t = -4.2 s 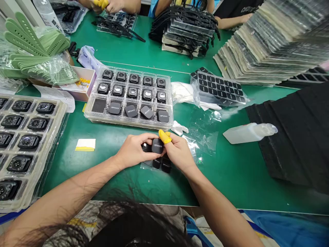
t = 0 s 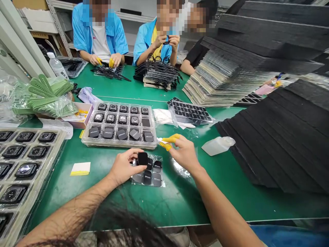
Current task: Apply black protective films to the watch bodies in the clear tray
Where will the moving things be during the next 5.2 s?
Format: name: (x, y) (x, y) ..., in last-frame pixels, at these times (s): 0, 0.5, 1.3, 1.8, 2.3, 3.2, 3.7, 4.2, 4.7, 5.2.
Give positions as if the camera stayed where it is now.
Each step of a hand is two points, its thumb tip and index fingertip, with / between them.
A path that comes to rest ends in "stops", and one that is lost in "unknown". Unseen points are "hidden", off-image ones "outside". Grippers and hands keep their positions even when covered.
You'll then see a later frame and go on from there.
black watch body: (142, 158) (136, 162) (145, 163) (143, 162) (146, 164) (146, 159) stops
small white wiping cloth: (162, 141) (140, 159) (172, 151) stops
clear sheet of black films: (149, 173) (149, 173) (149, 173) (160, 166) (157, 166) (147, 169) stops
right hand: (161, 146)/(158, 145) (148, 156)/(145, 158) (164, 161)/(167, 155) (173, 153)/(170, 152) (166, 159)/(168, 151) (145, 157)/(150, 152) (144, 158)/(149, 155) stops

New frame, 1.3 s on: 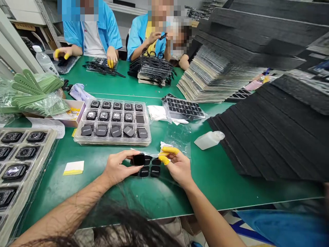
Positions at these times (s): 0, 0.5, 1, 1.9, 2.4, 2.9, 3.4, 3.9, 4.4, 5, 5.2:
clear sheet of black films: (148, 167) (152, 162) (150, 163) (139, 166) stops
right hand: (157, 157)/(160, 151) (166, 149)/(163, 148) (159, 155)/(161, 147) (138, 154)/(144, 149) (138, 155)/(143, 152) (137, 155)/(142, 152) (137, 158)/(142, 150) (137, 156)/(143, 150) (143, 152)/(145, 152) (138, 156)/(142, 153) (138, 156)/(143, 153)

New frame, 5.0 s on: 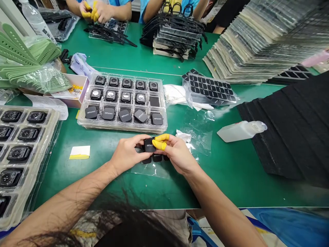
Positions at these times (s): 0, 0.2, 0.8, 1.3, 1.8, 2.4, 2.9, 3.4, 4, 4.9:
black watch body: (150, 145) (150, 145) (150, 145) (151, 148) (169, 122) (148, 98) (154, 100) stops
black watch body: (140, 98) (140, 98) (140, 98) (140, 98) (140, 98) (140, 98) (147, 147) (152, 147) (147, 144) (149, 145)
small white wiping cloth: (184, 137) (184, 137) (184, 137) (184, 137) (184, 137) (184, 137) (184, 137) (184, 137) (173, 141) (158, 144)
left hand: (149, 153)/(151, 139) (148, 152)/(151, 138) (148, 153)/(151, 138) (152, 157)/(154, 142) (151, 153)/(151, 136) (148, 152)/(152, 141) (153, 159)/(150, 136) (152, 154)/(154, 140) stops
right hand: (151, 145)/(155, 141) (151, 146)/(155, 141) (150, 146)/(155, 141) (145, 148)/(153, 145) (163, 111)/(167, 112) (137, 105)/(141, 97) (144, 150)/(150, 139) (167, 148)/(169, 150) (169, 141)/(165, 139) (155, 140)/(152, 141)

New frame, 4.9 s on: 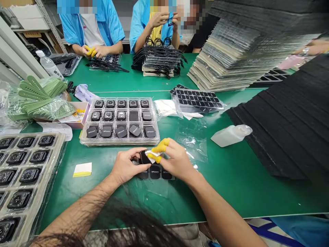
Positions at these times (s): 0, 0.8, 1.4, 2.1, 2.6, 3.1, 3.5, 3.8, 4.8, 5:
black watch body: (145, 157) (145, 157) (140, 151) (147, 159) (147, 159) (147, 159) (147, 159) (147, 158) (151, 148) (134, 117)
small white wiping cloth: (153, 156) (163, 146) (170, 140) stops
clear sheet of black films: (155, 174) (156, 161) (154, 161) (153, 173) stops
left hand: (147, 165)/(147, 151) (148, 160)/(147, 151) (147, 159)/(141, 144) (147, 166)/(150, 151) stops
right hand: (150, 152)/(148, 153) (157, 149)/(157, 141) (156, 148)/(158, 148) (147, 155)/(151, 153) (146, 156)/(151, 152) (145, 156)/(150, 152) (145, 156)/(150, 152) (149, 153)/(153, 150) (144, 144)/(148, 137) (131, 113)/(135, 113)

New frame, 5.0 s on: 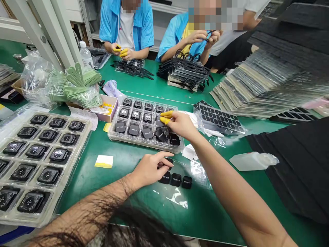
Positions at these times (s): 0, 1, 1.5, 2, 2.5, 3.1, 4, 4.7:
black watch body: (148, 117) (165, 161) (169, 164) (167, 160) (168, 159) (167, 159) (173, 163) (179, 177)
small white wiping cloth: (189, 152) (189, 152) (189, 152) (189, 149) (171, 156) (180, 155) (195, 154) (195, 154)
left hand: (165, 169)/(174, 157) (169, 173)/(170, 151) (172, 173)/(173, 159) (171, 170)/(169, 155) (170, 170)/(170, 156) (171, 168)/(169, 155) (172, 173)/(181, 173) (182, 186)/(181, 169)

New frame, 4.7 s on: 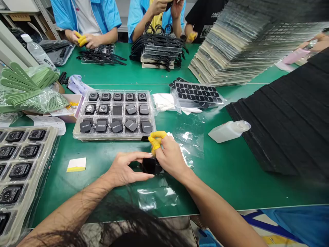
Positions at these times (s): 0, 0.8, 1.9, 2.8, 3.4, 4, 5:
black watch body: (149, 165) (143, 155) (142, 153) stops
small white wiping cloth: (169, 136) (169, 136) (169, 136) (169, 136) (169, 136) (169, 136) (152, 145)
black protective film: (145, 139) (144, 154) (143, 153) (197, 137) (179, 149) (180, 150) hidden
left hand: (152, 174)/(151, 157) (145, 163)/(145, 147) (143, 159)/(143, 146) stops
right hand: (155, 141)/(150, 139) (145, 152)/(147, 149) (141, 151)/(146, 148) (195, 138)/(199, 135) (182, 144)/(188, 139) (166, 138)/(166, 137) (148, 149)/(147, 151)

